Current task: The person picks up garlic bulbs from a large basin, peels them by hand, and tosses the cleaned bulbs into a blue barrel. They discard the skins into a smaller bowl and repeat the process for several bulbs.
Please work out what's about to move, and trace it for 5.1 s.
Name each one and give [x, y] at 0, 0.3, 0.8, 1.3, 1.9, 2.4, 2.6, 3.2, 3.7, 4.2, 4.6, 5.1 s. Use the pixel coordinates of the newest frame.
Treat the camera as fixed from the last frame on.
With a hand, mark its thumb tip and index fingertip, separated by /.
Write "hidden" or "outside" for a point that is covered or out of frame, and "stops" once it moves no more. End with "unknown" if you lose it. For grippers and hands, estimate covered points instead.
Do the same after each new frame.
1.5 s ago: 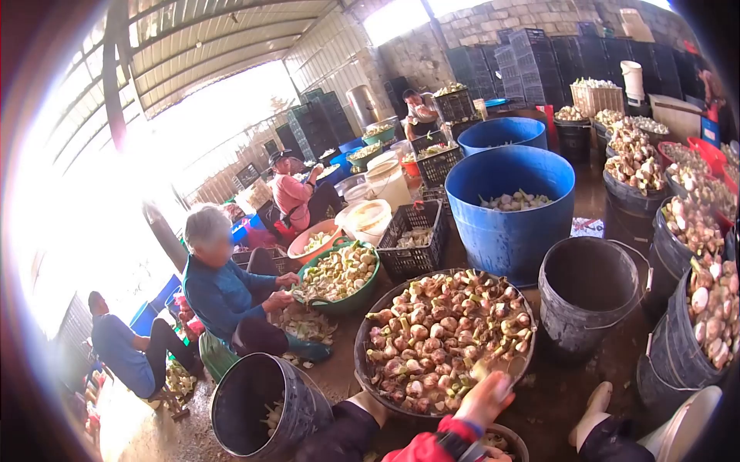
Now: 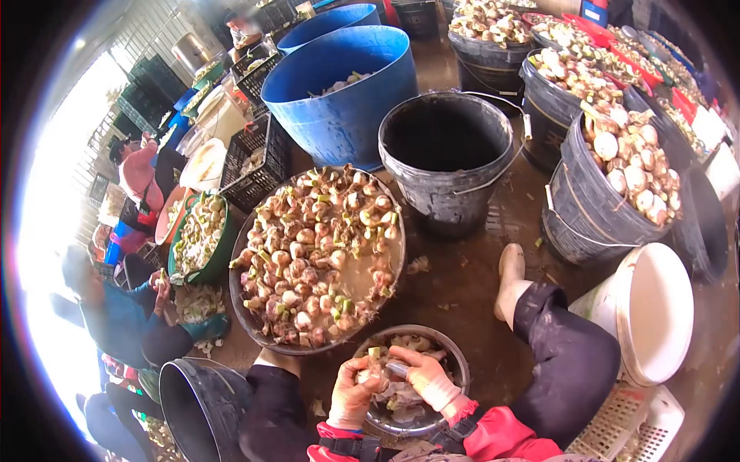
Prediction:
small metal peeling knife: [397, 368] [396, 382] [393, 379] [396, 372] [390, 385] [437, 351] [452, 344] [388, 391] [394, 383] [395, 379] stops
garlic bulb: [371, 377] [385, 388] [371, 381] [377, 376] [368, 372] [366, 397] [345, 386] [371, 387] [376, 388] [369, 361] [450, 122] hidden
left hand: [375, 381]/[364, 360] [401, 396]/[385, 369] [362, 382]/[361, 368] [391, 387]/[361, 368] [356, 374]/[359, 365] [342, 393]/[353, 388] [319, 389]/[336, 386] [355, 387]/[365, 389] [375, 395]/[368, 404] [354, 370]/[367, 368] [384, 243]/[384, 239] [374, 286]/[366, 275]
right hand: [394, 368]/[390, 349] [394, 383]/[390, 364] [395, 382]/[385, 361] [397, 364]/[387, 356] [387, 380]/[381, 369] [429, 349]/[429, 338] [445, 341]/[449, 328] [388, 387]/[377, 370] [396, 380]/[384, 366] [409, 393]/[395, 382] [401, 382]/[390, 366] [398, 373]/[391, 361]

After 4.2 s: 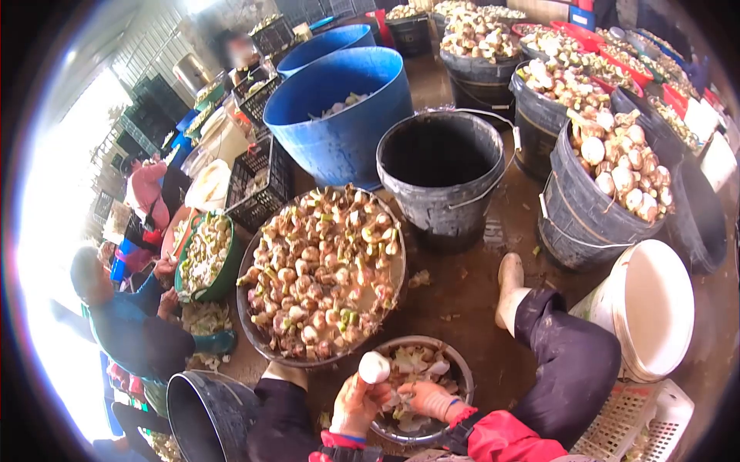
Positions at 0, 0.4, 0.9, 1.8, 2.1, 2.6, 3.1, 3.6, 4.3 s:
garlic bulb: [373, 367] [442, 140] hidden hidden hidden hidden hidden hidden hidden
garlic bulb: hidden hidden hidden [385, 390] [379, 391] [379, 388] [385, 385] [385, 384] [384, 407]
left hand: [359, 376]/[371, 375] [384, 257]/[385, 254] [377, 299]/[369, 289] [404, 397]/[378, 383] [397, 395]/[370, 386] [362, 383]/[386, 379] [359, 373]/[397, 372] [362, 376]/[394, 381] [390, 419]/[383, 387]
right hand: [413, 401]/[399, 390] [405, 389]/[394, 375] [402, 382]/[395, 371] [400, 383]/[396, 364] [399, 387]/[399, 369] [403, 382]/[393, 368] [406, 380]/[398, 365] [402, 378]/[397, 363] [408, 383]/[404, 372]

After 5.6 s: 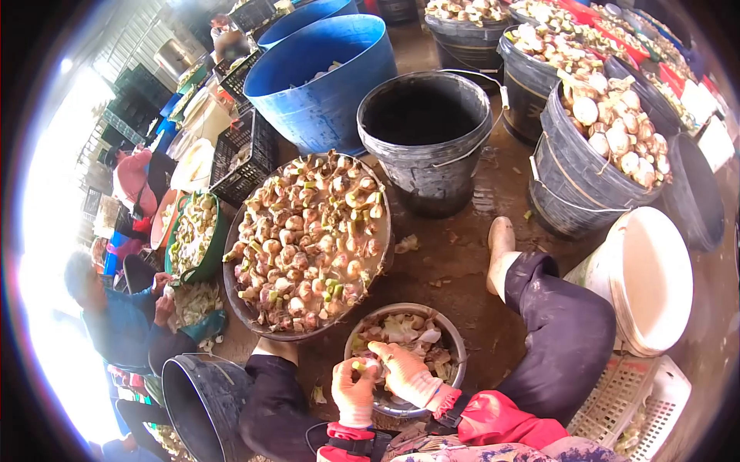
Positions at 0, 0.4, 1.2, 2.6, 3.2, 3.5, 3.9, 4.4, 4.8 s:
small metal peeling knife: hidden [410, 350] hidden [394, 349] [395, 348] [396, 351] [435, 326] [419, 335] [407, 342]
garlic bulb: [369, 370] [339, 372] hidden hidden hidden hidden hidden hidden hidden
garlic bulb: hidden hidden hidden [366, 354] [368, 339] [360, 364] [348, 373] [358, 309] [436, 110]
left hand: [371, 370]/[363, 364] [324, 370]/[330, 357] [357, 277]/[366, 266] [347, 357]/[359, 344] [343, 344]/[342, 338] [347, 356]/[353, 352] [321, 369]/[335, 365] [368, 318]/[355, 304] [333, 241]/[338, 241]
right hand: [385, 364]/[373, 344] [403, 355]/[399, 341] [392, 360]/[379, 347] [389, 352]/[379, 335] [387, 345]/[381, 334] [389, 348]/[383, 336] [428, 322]/[428, 309] [398, 380]/[384, 369] [394, 369]/[381, 359]

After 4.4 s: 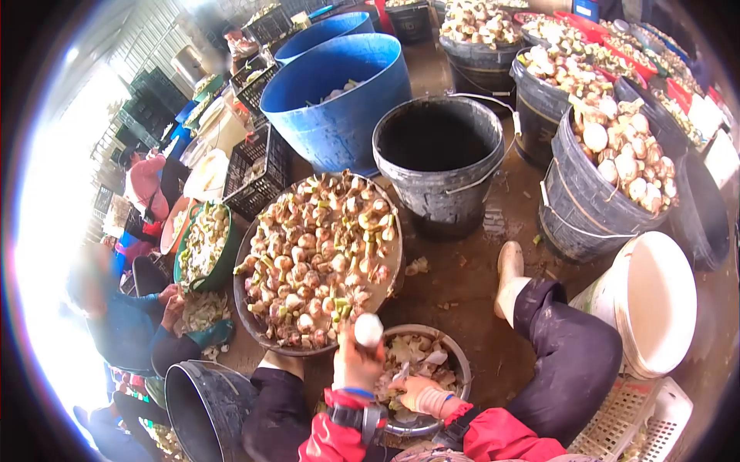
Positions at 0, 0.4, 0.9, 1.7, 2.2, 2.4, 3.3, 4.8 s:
small metal peeling knife: [426, 357] [414, 363] [400, 370] [408, 373] [394, 381] [400, 379] [406, 368] hidden
garlic bulb: [368, 330] [450, 136] hidden hidden hidden hidden hidden hidden
garlic bulb: hidden hidden hidden [395, 382] [372, 387] [384, 387] [374, 367] [341, 293]
left hand: [377, 339]/[365, 325] [345, 263]/[351, 262] [382, 269]/[383, 261] [405, 386]/[392, 368] [374, 392]/[365, 374] [398, 396]/[381, 376] [350, 367]/[361, 366] [328, 296]/[335, 296]
right hand: [403, 399]/[390, 388] [399, 388]/[387, 378] [399, 370]/[392, 362] [405, 368]/[400, 347] [396, 381]/[390, 359] [398, 378]/[392, 357] [400, 365]/[394, 356] [418, 380]/[410, 366]

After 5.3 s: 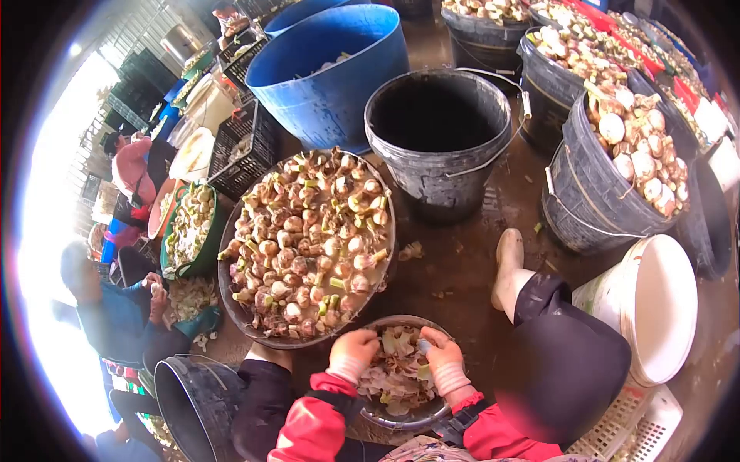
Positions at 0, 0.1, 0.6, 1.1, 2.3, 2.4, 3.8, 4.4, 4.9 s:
small metal peeling knife: [424, 345] [421, 347] [396, 371] [401, 422] [379, 416] [379, 415] hidden [379, 409] [365, 421]
garlic bulb: hidden hidden [378, 378] [383, 427] [363, 401] [361, 405] [371, 407] [361, 410] [355, 413]
left hand: [377, 342]/[376, 336] [377, 357]/[377, 351] [378, 382]/[375, 365] [398, 434]/[379, 419] [335, 398]/[357, 389] [344, 404]/[358, 395] [383, 417]/[365, 397] [331, 407]/[361, 399] [316, 401]/[347, 403]
right hand: [421, 342]/[423, 331] [415, 341]/[416, 332] [393, 371]/[388, 356] [394, 420]/[387, 404] [373, 416]/[369, 408] [373, 418]/[369, 410] [375, 402]/[366, 383] [369, 411]/[361, 393] [363, 424]/[363, 415]

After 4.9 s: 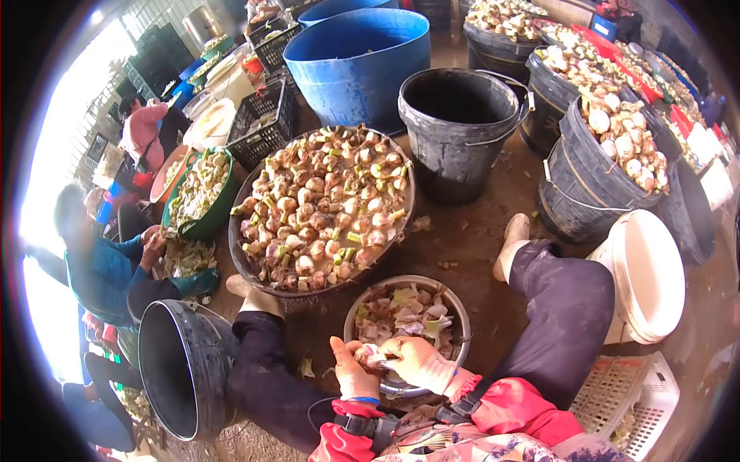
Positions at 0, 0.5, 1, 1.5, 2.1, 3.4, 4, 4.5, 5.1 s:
small metal peeling knife: [380, 360] [393, 361] [400, 348] [402, 343] [412, 333] [405, 336] [427, 312] hidden hidden
garlic bulb: [369, 356] [371, 349] [383, 361] [380, 357] [386, 358] [385, 354] [391, 363] [383, 355] [382, 360]
left hand: [329, 340]/[360, 345] [389, 347]/[368, 333] [388, 364]/[376, 346] [391, 363]/[380, 341] [393, 367]/[385, 344] [378, 368]/[364, 329] [376, 349]/[394, 349] [388, 359]/[396, 347] [397, 371]/[387, 344]
right hand: [379, 363]/[378, 355] [391, 363]/[385, 355] [400, 349]/[391, 331] [397, 344]/[393, 320] [410, 333]/[404, 318] [400, 332]/[395, 321] [418, 311]/[415, 297] [389, 339]/[382, 323] [397, 336]/[391, 319]

